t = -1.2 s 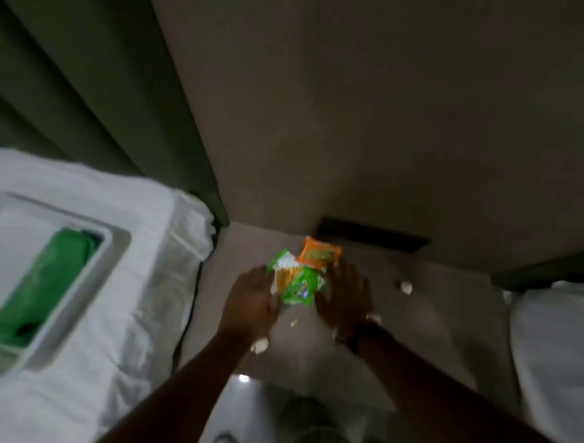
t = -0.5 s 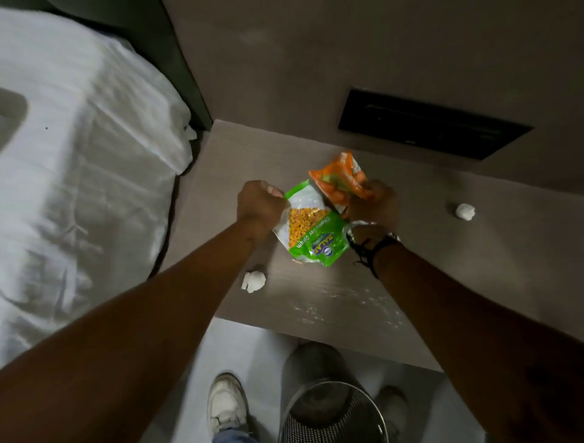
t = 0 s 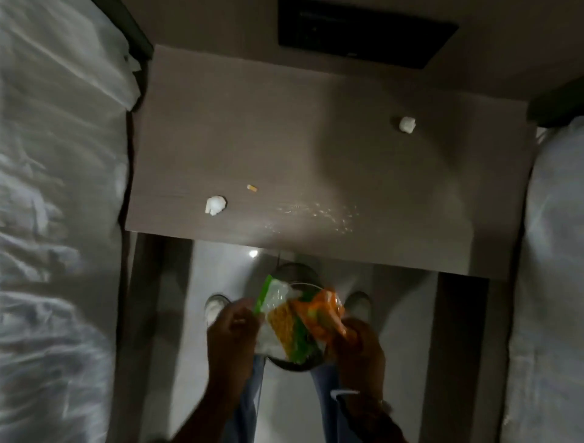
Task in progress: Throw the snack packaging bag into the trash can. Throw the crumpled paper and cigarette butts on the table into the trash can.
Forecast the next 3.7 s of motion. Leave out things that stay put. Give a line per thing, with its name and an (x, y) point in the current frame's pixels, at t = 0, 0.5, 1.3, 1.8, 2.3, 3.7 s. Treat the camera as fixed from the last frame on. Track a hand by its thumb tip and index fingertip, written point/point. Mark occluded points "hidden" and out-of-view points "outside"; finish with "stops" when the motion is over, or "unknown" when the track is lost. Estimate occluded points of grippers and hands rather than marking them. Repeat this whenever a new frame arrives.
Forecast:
orange snack bag: (296, 220) (301, 302) stops
crumpled white paper ball: (216, 205) (216, 205) (257, 227) hidden hidden hidden
crumpled white paper ball: (407, 124) (407, 124) (359, 160) hidden hidden hidden
left hand: (258, 316)/(260, 305) (250, 276)/(243, 263) (266, 243)/(263, 230) (271, 295)/(270, 286) (203, 198)/(198, 194) (11, 248)/(3, 229)

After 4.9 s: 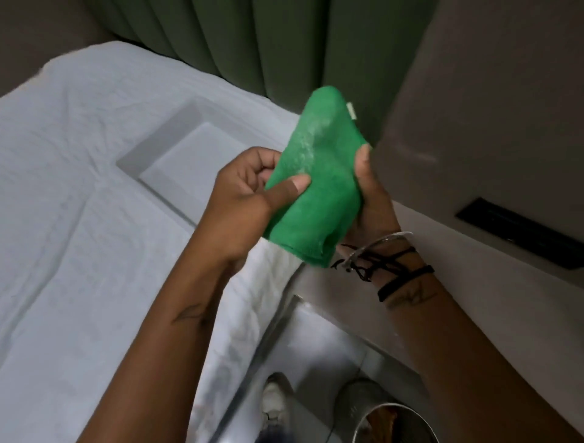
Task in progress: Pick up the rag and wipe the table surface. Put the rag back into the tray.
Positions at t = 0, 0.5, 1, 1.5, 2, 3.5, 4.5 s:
green rag: (318, 178) (524, 362) (495, 345) (449, 395) (447, 317) (355, 299) (236, 172)
metal mesh trash can: (385, 420) (385, 420) (391, 437) (384, 414) (382, 413) (372, 391) (372, 391)
left hand: (315, 191)/(307, 182) (425, 405)/(404, 380) outside (379, 436)/outside (373, 432)/(368, 431) (347, 292)/(351, 275) (208, 197)/(204, 179)
right hand: (355, 161)/(307, 169) (529, 356)/(527, 335) (483, 353)/(493, 330) (427, 405)/(419, 373) (438, 328)/(434, 306) (394, 333)/(398, 272) (243, 177)/(276, 156)

